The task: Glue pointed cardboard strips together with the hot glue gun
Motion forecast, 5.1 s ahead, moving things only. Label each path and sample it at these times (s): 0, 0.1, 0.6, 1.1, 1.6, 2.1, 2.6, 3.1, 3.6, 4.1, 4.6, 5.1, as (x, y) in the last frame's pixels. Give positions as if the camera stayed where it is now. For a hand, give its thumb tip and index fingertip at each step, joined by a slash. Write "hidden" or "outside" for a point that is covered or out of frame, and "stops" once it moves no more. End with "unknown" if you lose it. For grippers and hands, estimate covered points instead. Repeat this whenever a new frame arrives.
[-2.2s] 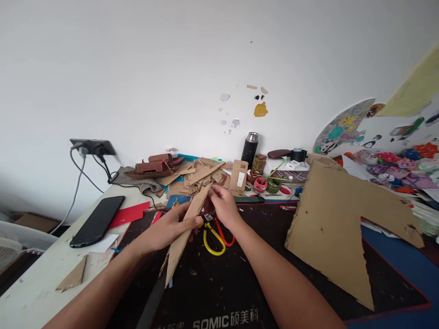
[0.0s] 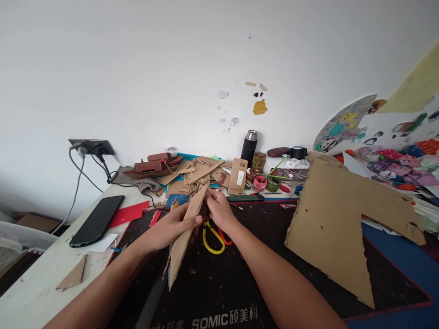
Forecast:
joined pointed cardboard strips: (185, 229) (185, 231) (187, 233) (187, 230) (187, 228) (183, 217) (186, 216) (182, 218) (185, 210) (189, 224) stops
left hand: (207, 216)/(202, 218) (207, 217)/(203, 218) (208, 222)/(205, 221) (207, 216)/(202, 220) (205, 217)/(201, 217) (184, 194)/(189, 192) (187, 198)/(193, 191) (191, 200)/(192, 194) (187, 195)/(187, 189) stops
right hand: (199, 187)/(203, 202) (200, 187)/(204, 203) (206, 183)/(207, 198) (196, 189)/(201, 205) (195, 191)/(197, 204) (194, 192)/(196, 201) (193, 195)/(194, 205) (207, 181)/(202, 194) (206, 181)/(195, 190) (188, 201)/(184, 197) (186, 203)/(183, 202) (187, 203)/(183, 201)

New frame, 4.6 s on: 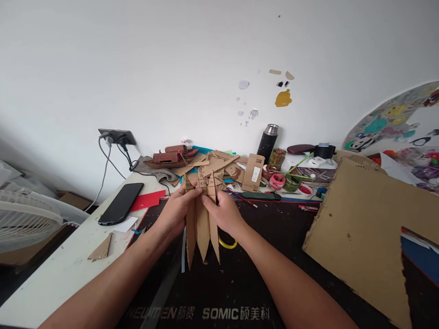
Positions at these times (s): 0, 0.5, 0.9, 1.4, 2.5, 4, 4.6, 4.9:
right hand: (201, 195)/(198, 194) (202, 195)/(197, 193) (201, 196)/(197, 195) (201, 199)/(198, 197) (202, 197)/(199, 198) (202, 198)/(198, 198) (199, 201)/(197, 205) (200, 200)/(201, 207)

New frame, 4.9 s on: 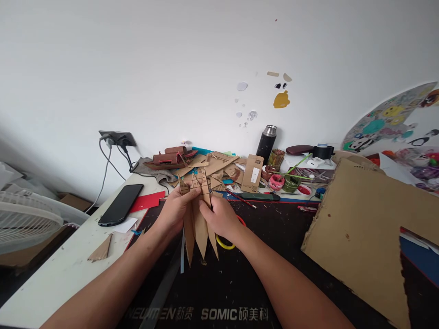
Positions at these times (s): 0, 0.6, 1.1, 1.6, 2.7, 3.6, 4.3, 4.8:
right hand: (199, 201)/(200, 208) (199, 201)/(199, 208) (197, 203)/(198, 209) (199, 202)/(202, 212) (198, 202)/(205, 214) stops

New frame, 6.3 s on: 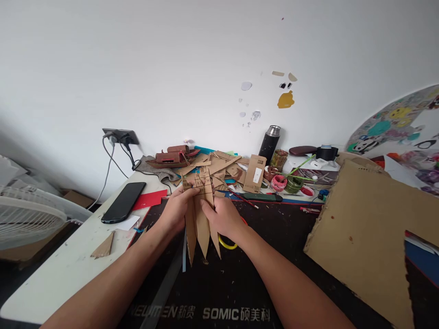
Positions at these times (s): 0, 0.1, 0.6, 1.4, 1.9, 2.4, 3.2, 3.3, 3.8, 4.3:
left hand: (202, 189)/(199, 185) (201, 189)/(197, 187) (200, 189)/(197, 187) (195, 180)/(196, 174) (189, 179)/(194, 173) (185, 174)/(192, 172) (194, 179)/(192, 173) (193, 179)/(193, 176) (192, 179)/(195, 176) (194, 180)/(199, 179)

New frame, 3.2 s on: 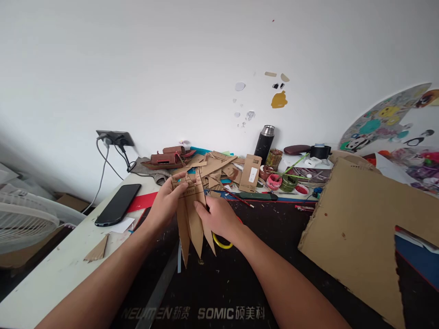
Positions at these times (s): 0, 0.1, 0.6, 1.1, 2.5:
left hand: (189, 179)/(187, 173) (188, 180)/(188, 176) (187, 180)/(191, 177) (189, 181)/(194, 180) (185, 178)/(190, 176)

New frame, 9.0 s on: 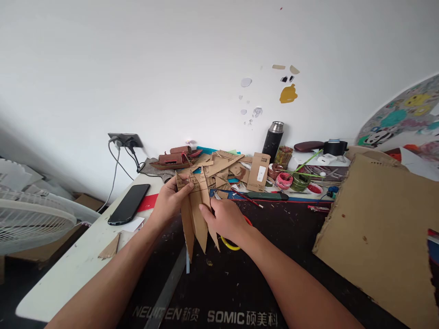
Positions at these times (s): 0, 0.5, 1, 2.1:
joined pointed cardboard strips: (198, 212) (206, 200) (210, 193) (221, 183)
left hand: (195, 182)/(191, 178) (205, 189)/(206, 181) (208, 196)/(213, 190) (207, 206)/(204, 192)
right hand: (201, 205)/(210, 215) (210, 191)/(213, 203) (216, 184)/(213, 188) (233, 174)/(236, 184)

